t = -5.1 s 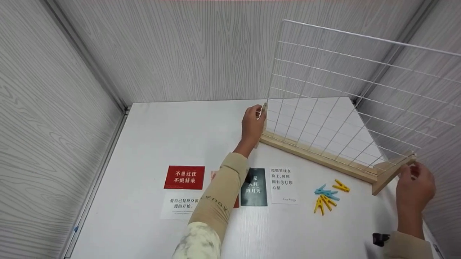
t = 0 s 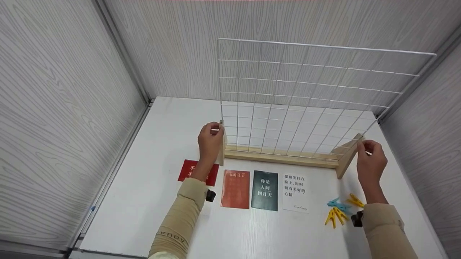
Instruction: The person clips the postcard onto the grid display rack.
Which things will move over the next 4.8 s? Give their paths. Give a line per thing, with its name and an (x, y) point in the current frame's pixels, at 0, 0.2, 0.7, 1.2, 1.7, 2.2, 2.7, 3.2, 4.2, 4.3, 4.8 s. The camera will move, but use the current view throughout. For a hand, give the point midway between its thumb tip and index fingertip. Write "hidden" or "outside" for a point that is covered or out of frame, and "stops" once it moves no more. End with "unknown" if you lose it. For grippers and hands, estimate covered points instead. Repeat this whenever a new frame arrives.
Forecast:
blue clothespin: (333, 202) (333, 202) (333, 202) (333, 202) (333, 202) (333, 202) (333, 202) (334, 199) (334, 194) (335, 193) (338, 193)
left hand: (219, 122) (219, 122) (218, 125) (233, 142) (259, 156) (279, 165) (285, 167) (287, 171) (287, 175) stops
right hand: (358, 138) (357, 138) (359, 144) (349, 167) (340, 186) (333, 195) (334, 196) (335, 195) (335, 193) (335, 192) (337, 185)

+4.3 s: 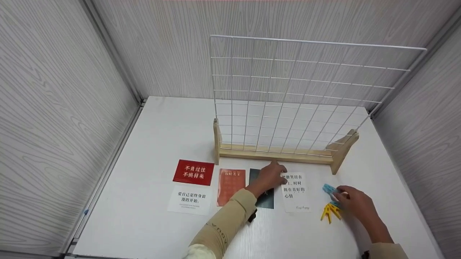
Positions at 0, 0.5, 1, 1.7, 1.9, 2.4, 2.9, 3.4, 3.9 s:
white portrait postcard with black text: (295, 191) (296, 192) (295, 194) (292, 191) (290, 189) (283, 184) (272, 174) (261, 164) (256, 153)
blue clothespin: (330, 189) (333, 189) (333, 185) (329, 179) (328, 177) (317, 171) (306, 161) (293, 151) (285, 137)
left hand: (283, 173) (286, 171) (284, 169) (281, 168) (279, 167) (271, 163) (258, 153) (246, 144) (241, 133)
right hand: (330, 188) (333, 181) (332, 176) (328, 171) (326, 168) (316, 163) (305, 155) (292, 146) (283, 132)

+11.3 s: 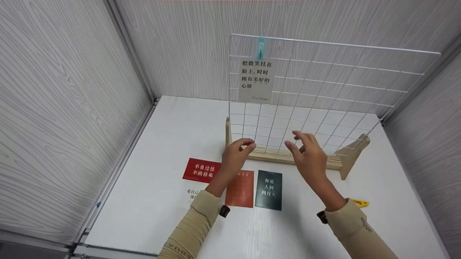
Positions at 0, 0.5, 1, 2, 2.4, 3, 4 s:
left hand: (252, 140) (260, 160) (263, 168) (262, 169) stops
right hand: (285, 134) (303, 157) (334, 177) (348, 205) (345, 207) stops

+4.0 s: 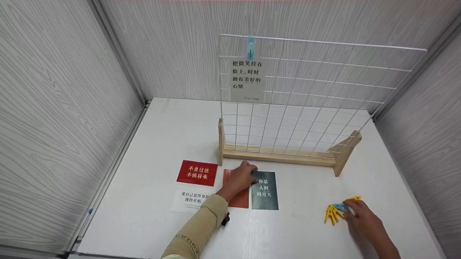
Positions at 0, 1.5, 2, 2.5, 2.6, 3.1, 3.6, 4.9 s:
dark green postcard: (264, 191) (269, 190) (271, 188) (273, 186) (274, 184) (277, 176) (283, 166) (294, 141)
blue clothespin: (339, 208) (341, 192) (336, 186) (332, 181) (330, 179) (322, 170) (320, 160) (319, 122)
left hand: (255, 170) (257, 165) (259, 163) (262, 163) (263, 162) (265, 155) (271, 145) (283, 117)
right hand: (339, 206) (345, 183) (339, 178) (332, 172) (329, 171) (320, 161) (319, 151) (318, 115)

